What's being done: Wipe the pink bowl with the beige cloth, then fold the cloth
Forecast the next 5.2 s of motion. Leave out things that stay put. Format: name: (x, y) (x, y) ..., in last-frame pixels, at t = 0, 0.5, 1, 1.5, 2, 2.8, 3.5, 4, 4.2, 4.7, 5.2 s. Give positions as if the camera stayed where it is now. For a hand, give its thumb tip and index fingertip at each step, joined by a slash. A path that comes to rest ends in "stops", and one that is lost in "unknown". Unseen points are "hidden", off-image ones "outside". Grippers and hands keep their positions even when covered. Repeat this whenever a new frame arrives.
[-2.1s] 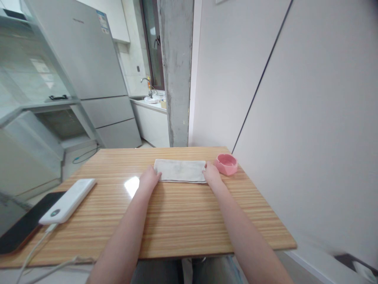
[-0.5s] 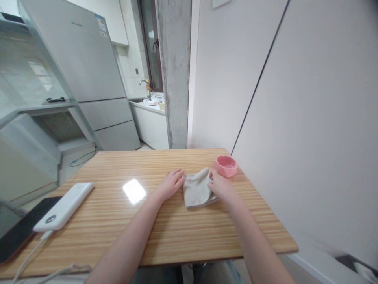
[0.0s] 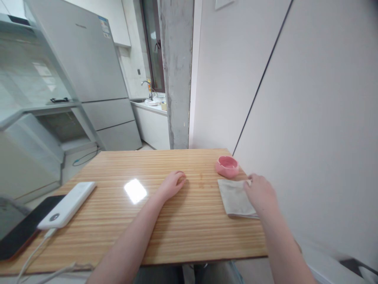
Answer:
beige cloth: (240, 198) (242, 199) (242, 199) (242, 199) (242, 199) (242, 199) (242, 199) (235, 198) (213, 207) (155, 212) (103, 216)
pink bowl: (227, 166) (227, 166) (227, 166) (226, 165) (183, 165) (116, 169) (118, 171) stops
left hand: (185, 181)/(187, 179) (180, 185)/(183, 183) (183, 186)/(184, 183) (185, 184)/(185, 184) (182, 180)/(184, 168) (127, 173)/(121, 172) (128, 176)/(122, 175) (176, 190)/(177, 192) (202, 199)/(194, 185) (142, 198)/(149, 179) (95, 201)/(93, 190)
right hand: (244, 184)/(244, 183) (180, 182)/(173, 179) (187, 178)/(184, 173) (220, 168)/(220, 168) (187, 176)/(184, 175) (183, 179)/(180, 178) (202, 174)/(201, 171) (208, 182)/(205, 180) (196, 186)/(192, 183) (197, 172)/(194, 171) (193, 176)/(189, 172)

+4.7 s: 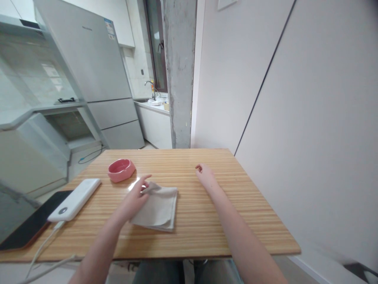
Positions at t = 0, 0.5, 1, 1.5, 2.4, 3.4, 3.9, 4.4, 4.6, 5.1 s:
beige cloth: (157, 207) (108, 210) (99, 211) (99, 211) (99, 211) (99, 211) (99, 211) (109, 213) (140, 215) (191, 179)
pink bowl: (121, 170) (121, 170) (121, 170) (121, 170) (122, 168) (185, 176) (186, 177) (185, 177) (186, 177) (182, 172)
left hand: (145, 194)/(151, 176) (101, 196)/(98, 185) (178, 182)/(183, 178) (186, 181)/(190, 179) (133, 167)/(126, 165) (186, 187)/(185, 189) (160, 179)/(164, 169) (103, 198)/(98, 198) (138, 201)/(138, 198) (179, 164)/(176, 160)
right hand: (198, 171)/(195, 170) (194, 175)/(190, 171) (189, 177)/(182, 169) (186, 180)/(178, 175) (186, 175)/(181, 165) (192, 172)/(189, 165) (193, 172)/(189, 166) (193, 171)/(189, 165) (194, 166)/(192, 159) (195, 170)/(193, 166)

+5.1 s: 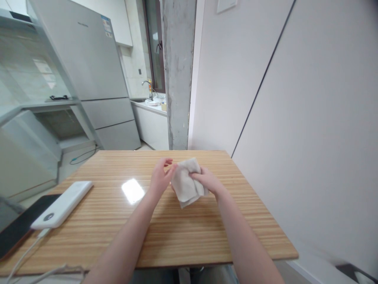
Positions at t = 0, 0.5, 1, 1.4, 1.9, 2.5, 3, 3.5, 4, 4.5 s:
beige cloth: (188, 183) (186, 176) (182, 169) (181, 171) (179, 170) (182, 170) stops
pink bowl: (179, 175) (175, 171) (172, 167) (171, 167) (168, 166) (171, 167) (170, 166) (169, 166) (171, 166) (173, 166)
right hand: (192, 173)/(190, 169) (180, 189)/(181, 186) (177, 181)/(175, 180) (177, 180)/(173, 178) (176, 182)/(174, 184) (178, 179)/(174, 180) (178, 180)/(173, 177) (176, 179)/(173, 179) (177, 178)/(176, 179) (179, 179)/(177, 179)

